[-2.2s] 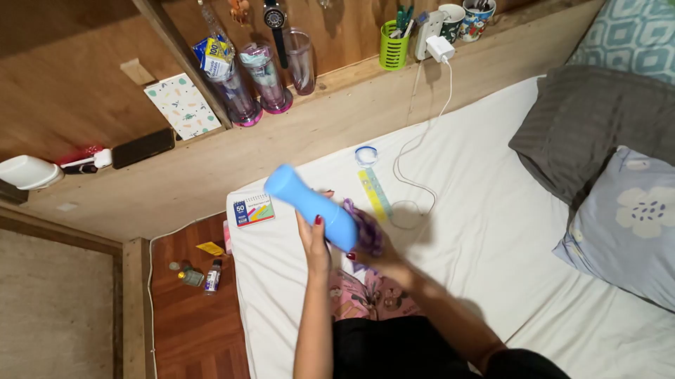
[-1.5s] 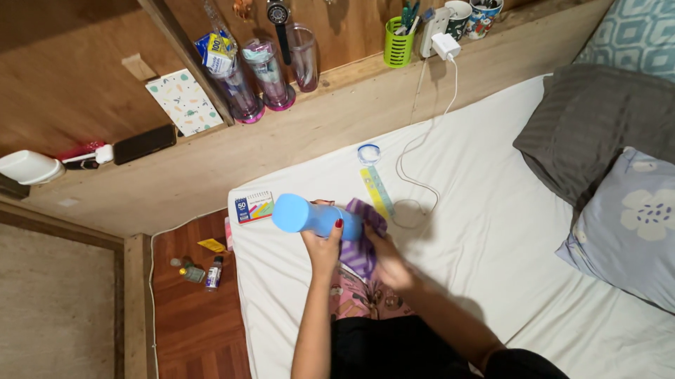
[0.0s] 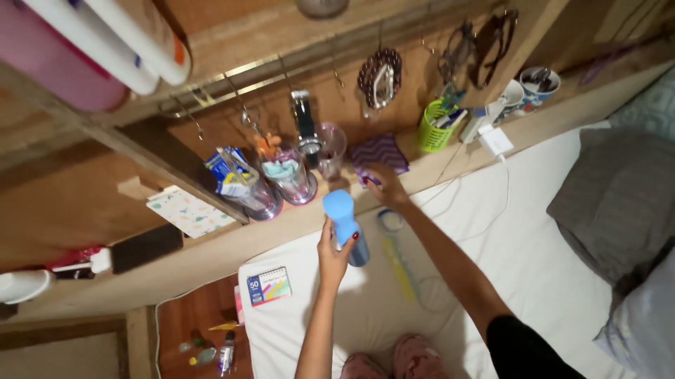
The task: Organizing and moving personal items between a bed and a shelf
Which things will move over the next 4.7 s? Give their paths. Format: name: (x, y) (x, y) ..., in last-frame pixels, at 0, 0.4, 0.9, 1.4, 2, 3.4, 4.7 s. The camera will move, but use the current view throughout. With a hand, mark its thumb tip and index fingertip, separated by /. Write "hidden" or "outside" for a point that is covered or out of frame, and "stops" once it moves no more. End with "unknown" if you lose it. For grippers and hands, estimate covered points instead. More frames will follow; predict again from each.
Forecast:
blue spray bottle: (346, 226) (359, 213) (303, 83) outside outside outside outside
left hand: (355, 236)/(330, 214) (345, 211)/(345, 189) (285, 128)/(256, 92) (205, 42)/outside (219, 92)/(217, 38) (243, 125)/(237, 64) (395, 126)/(395, 91)
right hand: (367, 181)/(364, 169) (381, 259)/(351, 237) (306, 181)/(300, 128) (226, 60)/outside (228, 54)/outside (367, 248)/(366, 249) (482, 84)/(487, 56)

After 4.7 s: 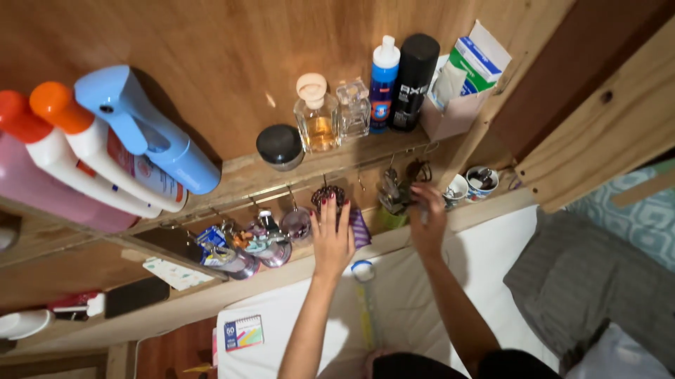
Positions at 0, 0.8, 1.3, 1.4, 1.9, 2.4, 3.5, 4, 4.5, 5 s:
brown sunglasses: (420, 175) (423, 180) (430, 201) (427, 204) (413, 249) (372, 300) (344, 313) stops
thin-framed eyeglasses: (390, 189) (390, 189) (401, 190) (400, 193) (402, 202) (336, 287) (330, 301) hidden hidden hidden
left hand: (348, 227)/(348, 204) (399, 207)/(376, 171) (395, 199)/(393, 193) (391, 196)/(387, 186) (399, 204)/(397, 186) (332, 292)/(325, 279) (333, 293)/(327, 280) (393, 197)/(375, 177) (406, 189)/(394, 171) (402, 186)/(392, 170)
right hand: (411, 206)/(413, 188) (427, 188)/(435, 179) (440, 202)/(447, 194) (437, 207)/(443, 199) (422, 247)/(420, 236) (377, 303)/(375, 299) (350, 286)/(349, 275) (407, 193)/(410, 172) (406, 198)/(408, 185) (404, 198)/(406, 184)

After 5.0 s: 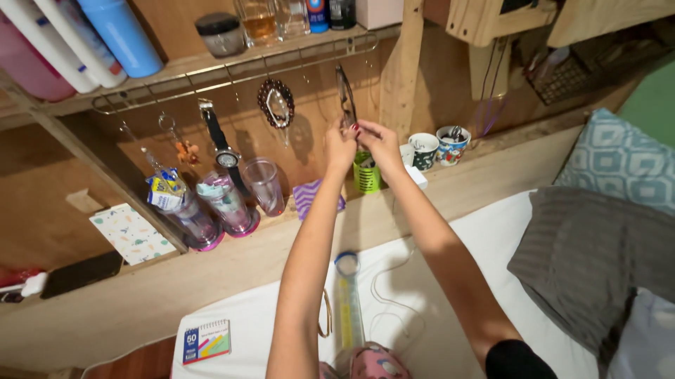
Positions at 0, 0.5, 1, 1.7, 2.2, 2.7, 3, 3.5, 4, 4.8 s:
black-framed eyeglasses: (346, 98) (345, 96) (318, 195) (281, 329) (287, 329) stops
bunch of beaded bracelets: (276, 103) (276, 103) (276, 103) (276, 103) (276, 103) (279, 102) (281, 102) (278, 158) (280, 307) (285, 306)
left hand: (355, 127)/(345, 115) (352, 131)/(337, 88) (328, 214)/(313, 185) (292, 336)/(293, 340) (283, 213)/(278, 194) (275, 113)/(267, 96) (272, 113)/(270, 99) (275, 165)/(266, 149) (275, 308)/(272, 304) (309, 326)/(307, 317)
right hand: (355, 133)/(357, 120) (348, 105)/(347, 89) (330, 198)/(328, 177) (310, 334)/(315, 331) (307, 197)/(304, 187) (285, 112)/(288, 94) (288, 105)/(288, 87) (287, 162)/(284, 143) (285, 304)/(284, 293) (285, 302)/(286, 293)

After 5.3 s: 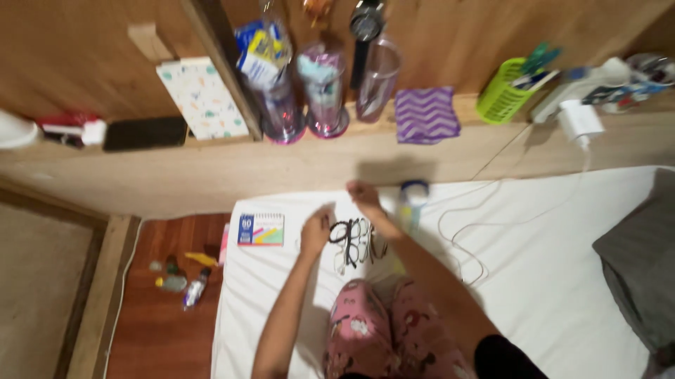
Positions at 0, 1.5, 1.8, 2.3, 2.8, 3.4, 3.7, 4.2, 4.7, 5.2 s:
black wristwatch: (366, 25) (375, 45) (381, 106) (317, 215) (301, 255) (323, 265) stops
orange figure keychain: (316, 8) (316, 8) (316, 8) (316, 8) (316, 8) (316, 8) (316, 8) outside (303, 154) (317, 248)
slim clear keychain charm: (239, 5) (239, 5) (239, 5) (239, 5) (239, 5) (239, 5) outside outside (280, 163) (305, 249)
left hand: (327, 215)/(331, 210) (364, 17)/outside (365, 73)/(359, 40) (318, 196)/(313, 184) (300, 243)/(298, 233) (278, 103)/(270, 81) outside outside (265, 125)/(275, 121) (301, 241)/(303, 235)
right hand: (348, 188)/(347, 187) outside (359, 3)/outside (315, 170)/(313, 163) (314, 225)/(312, 220) (326, 95)/(321, 80) outside outside (301, 129)/(292, 118) (322, 248)/(317, 241)

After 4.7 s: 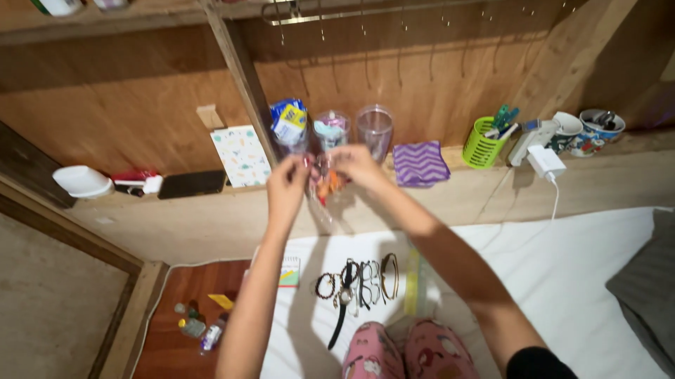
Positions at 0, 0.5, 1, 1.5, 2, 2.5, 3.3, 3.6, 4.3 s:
orange figure keychain: (332, 183) (340, 282) (338, 302) (337, 294) stops
slim clear keychain charm: (315, 189) (328, 286) (326, 295) hidden hidden hidden hidden hidden hidden
green pen holder: (485, 142) (485, 142) (485, 142) (485, 142) (485, 142) (482, 144) (407, 269) (396, 305) (415, 286)
left hand: (305, 163)/(312, 160) (324, 277)/(326, 271) (325, 283)/(322, 277) (368, 256)/(364, 246) (438, 194)/(435, 172) (444, 194)/(438, 173) (401, 280)/(390, 260) (390, 308)/(382, 290) (410, 299)/(399, 278)
right hand: (330, 167)/(323, 160) (344, 283)/(338, 276) (344, 287)/(345, 278) (400, 253)/(400, 249) (474, 173)/(480, 153) (483, 154)/(486, 144) (412, 276)/(409, 271) (396, 312)/(401, 313) (417, 304)/(415, 301)

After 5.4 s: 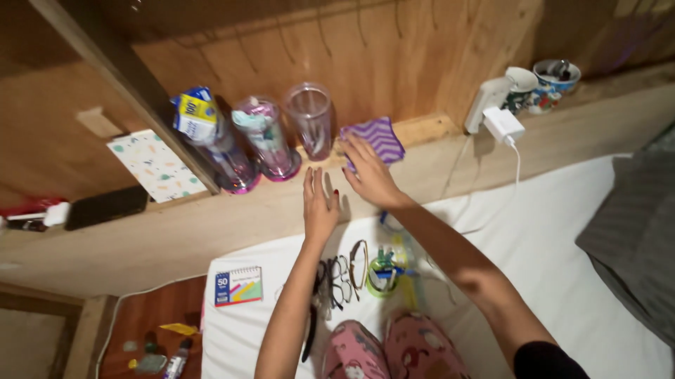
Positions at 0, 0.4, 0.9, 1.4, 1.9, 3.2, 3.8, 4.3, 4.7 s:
clear plastic tumbler: (311, 121) (315, 120) (333, 231) (363, 299) (377, 330) stops
clear tumbler with face masks: (267, 138) (267, 138) (267, 138) (267, 138) (267, 138) (287, 134) (326, 199) (340, 217) (342, 228)
pink tumbler lid: (282, 167) (282, 167) (282, 167) (282, 167) (282, 167) (288, 162) (302, 205) (311, 232) (311, 232)
left hand: (337, 194)/(320, 169) (322, 197)/(300, 169) (341, 252)/(307, 213) (379, 320)/(346, 282) (325, 252)/(311, 224) (280, 167)/(264, 140) (322, 230)/(309, 201) (339, 238)/(328, 217) (330, 243)/(317, 229)
right hand: (345, 168)/(338, 142) (322, 131)/(322, 123) (343, 239)/(345, 237) (371, 313)/(372, 307) (343, 235)/(336, 211) (294, 154)/(304, 143) (331, 215)/(344, 200) (345, 229)/(353, 219) (343, 243)/(349, 226)

